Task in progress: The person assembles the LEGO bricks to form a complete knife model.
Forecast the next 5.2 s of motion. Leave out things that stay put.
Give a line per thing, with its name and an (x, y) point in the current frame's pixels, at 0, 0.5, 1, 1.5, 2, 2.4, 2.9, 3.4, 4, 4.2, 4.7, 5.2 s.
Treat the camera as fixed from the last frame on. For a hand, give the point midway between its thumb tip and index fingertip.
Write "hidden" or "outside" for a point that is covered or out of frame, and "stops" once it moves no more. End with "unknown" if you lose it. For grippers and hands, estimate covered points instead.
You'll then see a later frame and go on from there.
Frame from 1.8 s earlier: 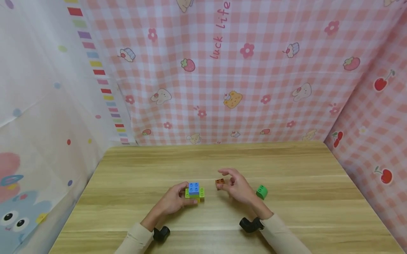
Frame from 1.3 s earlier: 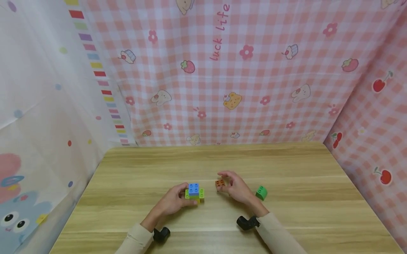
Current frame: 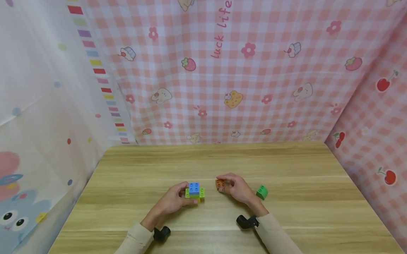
orange-brown square LEGO brick: (219, 184) (220, 184) (215, 181) (206, 180) (197, 182) (194, 183) stops
right hand: (216, 182) (216, 181) (212, 179) (203, 178) (194, 180) (191, 182) stops

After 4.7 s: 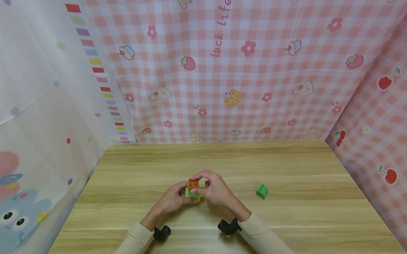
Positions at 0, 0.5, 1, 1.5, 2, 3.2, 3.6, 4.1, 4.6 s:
right hand: (190, 183) (191, 184) (191, 184) (191, 184) (199, 181) (260, 182) (258, 186) stops

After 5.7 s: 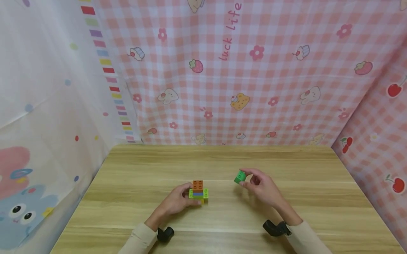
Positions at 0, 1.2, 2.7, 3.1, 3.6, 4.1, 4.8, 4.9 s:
green curved LEGO brick: (240, 177) (207, 171) (198, 180) stops
right hand: (238, 174) (207, 169) (195, 179) stops

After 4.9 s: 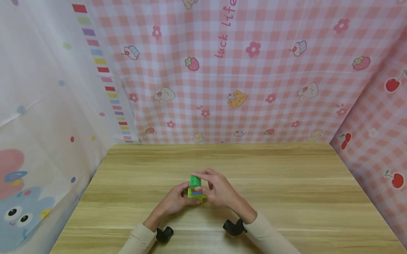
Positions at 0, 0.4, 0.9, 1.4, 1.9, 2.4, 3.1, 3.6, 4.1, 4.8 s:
blue, lime and yellow LEGO assembly: (196, 195) (197, 195) (197, 195) (196, 195) (198, 196) (204, 193) (216, 193) (223, 192) stops
orange-brown square LEGO brick: (195, 189) (195, 189) (196, 189) (196, 189) (197, 190) (206, 181) (219, 176) (224, 175) stops
green curved LEGO brick: (195, 181) (196, 181) (196, 182) (195, 182) (197, 181) (207, 172) (220, 168) (224, 168) stops
left hand: (200, 190) (199, 191) (199, 192) (199, 192) (200, 193) (205, 190) (214, 182) (221, 181) stops
right hand: (193, 180) (193, 180) (193, 180) (193, 181) (194, 179) (206, 170) (218, 170) (224, 171) stops

